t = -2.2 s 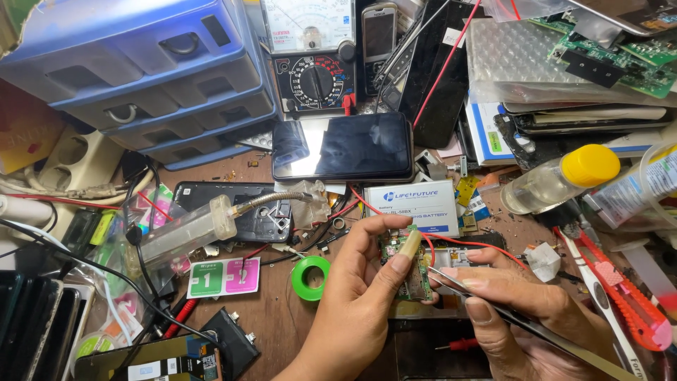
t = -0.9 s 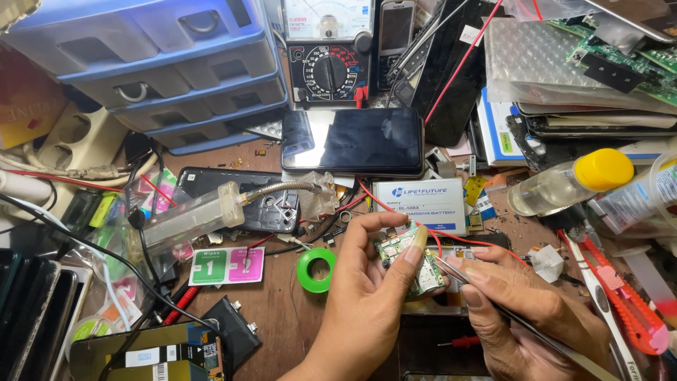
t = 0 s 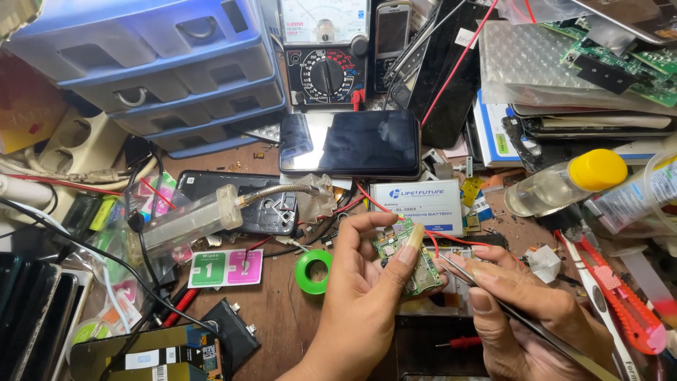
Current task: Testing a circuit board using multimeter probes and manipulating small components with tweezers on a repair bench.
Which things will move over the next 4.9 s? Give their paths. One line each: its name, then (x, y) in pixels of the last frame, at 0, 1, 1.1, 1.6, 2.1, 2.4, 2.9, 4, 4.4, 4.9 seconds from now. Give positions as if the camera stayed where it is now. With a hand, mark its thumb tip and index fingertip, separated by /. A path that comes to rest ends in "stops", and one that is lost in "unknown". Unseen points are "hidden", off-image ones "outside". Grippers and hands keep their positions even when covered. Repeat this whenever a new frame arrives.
long metal tweezers: (527, 320) (549, 284) (542, 281) (540, 277) (538, 276) (537, 274) (539, 273) (537, 281) (535, 278) (534, 274)
left hand: (409, 248)/(392, 222) (408, 240)/(388, 203) (409, 245)/(390, 203) (410, 246)/(395, 208) (412, 244)/(393, 209) (411, 245)/(393, 210) (410, 245)/(395, 210) stops
right hand: (487, 293)/(479, 259) (487, 275)/(479, 269) (483, 274)/(473, 271) (484, 270)/(474, 265) (480, 268)/(470, 266) (479, 267)/(469, 267) (483, 267)/(471, 267) (476, 270)/(466, 270) stops

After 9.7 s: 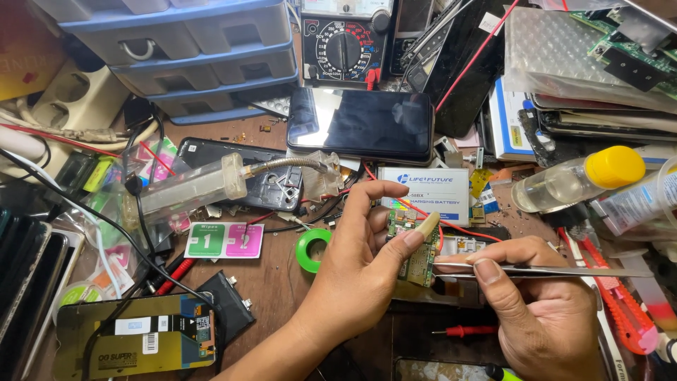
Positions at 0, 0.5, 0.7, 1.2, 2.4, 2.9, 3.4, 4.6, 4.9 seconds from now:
long metal tweezers: (544, 271) (542, 275) (536, 270) (535, 270) (545, 278) (542, 279) (545, 279) (544, 290) (549, 292)
right hand: (483, 262)/(468, 263) (479, 262)/(465, 263) (476, 265)/(466, 266) (475, 267)/(454, 270) (484, 263)/(471, 263) (477, 266)/(465, 266) (484, 264)/(468, 265) (475, 275)/(463, 269) (482, 273)/(470, 267)

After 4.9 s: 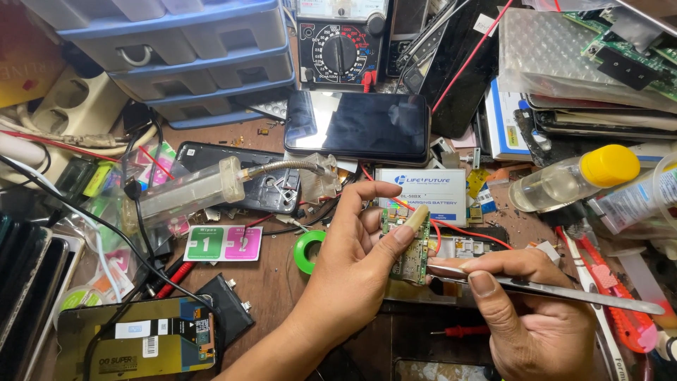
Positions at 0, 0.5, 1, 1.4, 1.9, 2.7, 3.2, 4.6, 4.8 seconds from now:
long metal tweezers: (545, 291) (544, 310) (540, 312) (542, 312) (551, 305) (545, 305) (548, 304) (552, 296) (547, 300)

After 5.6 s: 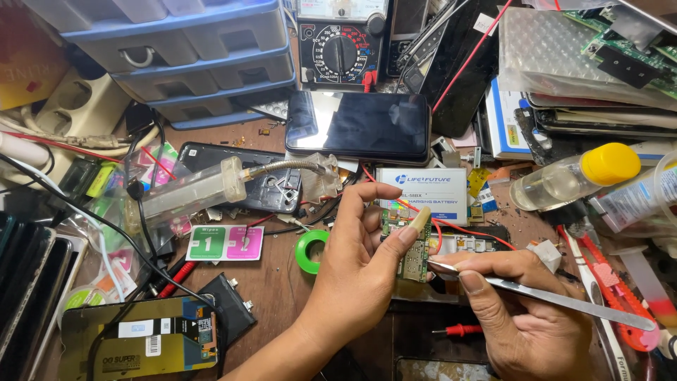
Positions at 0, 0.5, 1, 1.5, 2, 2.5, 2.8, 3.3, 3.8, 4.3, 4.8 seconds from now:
long metal tweezers: (542, 294) (546, 287) (541, 288) (537, 280) (543, 284) (539, 282) (540, 283) (544, 303) (541, 303) (541, 305) (532, 317)
right hand: (470, 272)/(457, 263) (478, 268)/(465, 260) (471, 268)/(454, 261) (471, 269)/(452, 264) (474, 269)/(459, 262) (469, 269)/(452, 263) (472, 271)/(458, 263) (473, 274)/(472, 258) (470, 275)/(463, 257) (472, 275)/(464, 257) (463, 281)/(459, 262)

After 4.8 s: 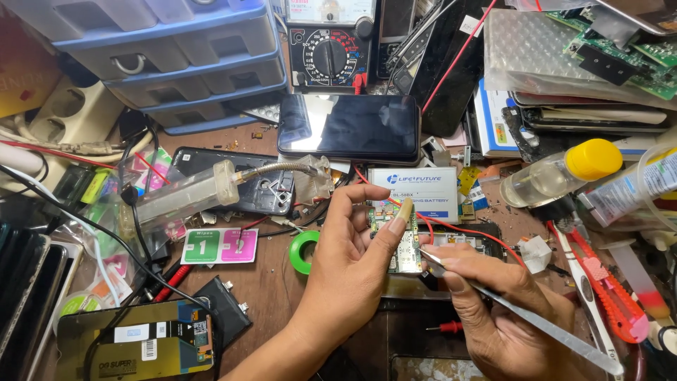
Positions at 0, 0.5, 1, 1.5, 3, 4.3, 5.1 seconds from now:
long metal tweezers: (520, 311) (500, 322) (495, 328) (495, 322) (506, 315) (551, 306) (512, 317)
right hand: (453, 277)/(449, 259) (444, 284)/(438, 263) (451, 293)/(441, 274) (458, 299)/(447, 276) (452, 280)/(446, 257) (477, 266)/(472, 249) (452, 275)/(447, 254)

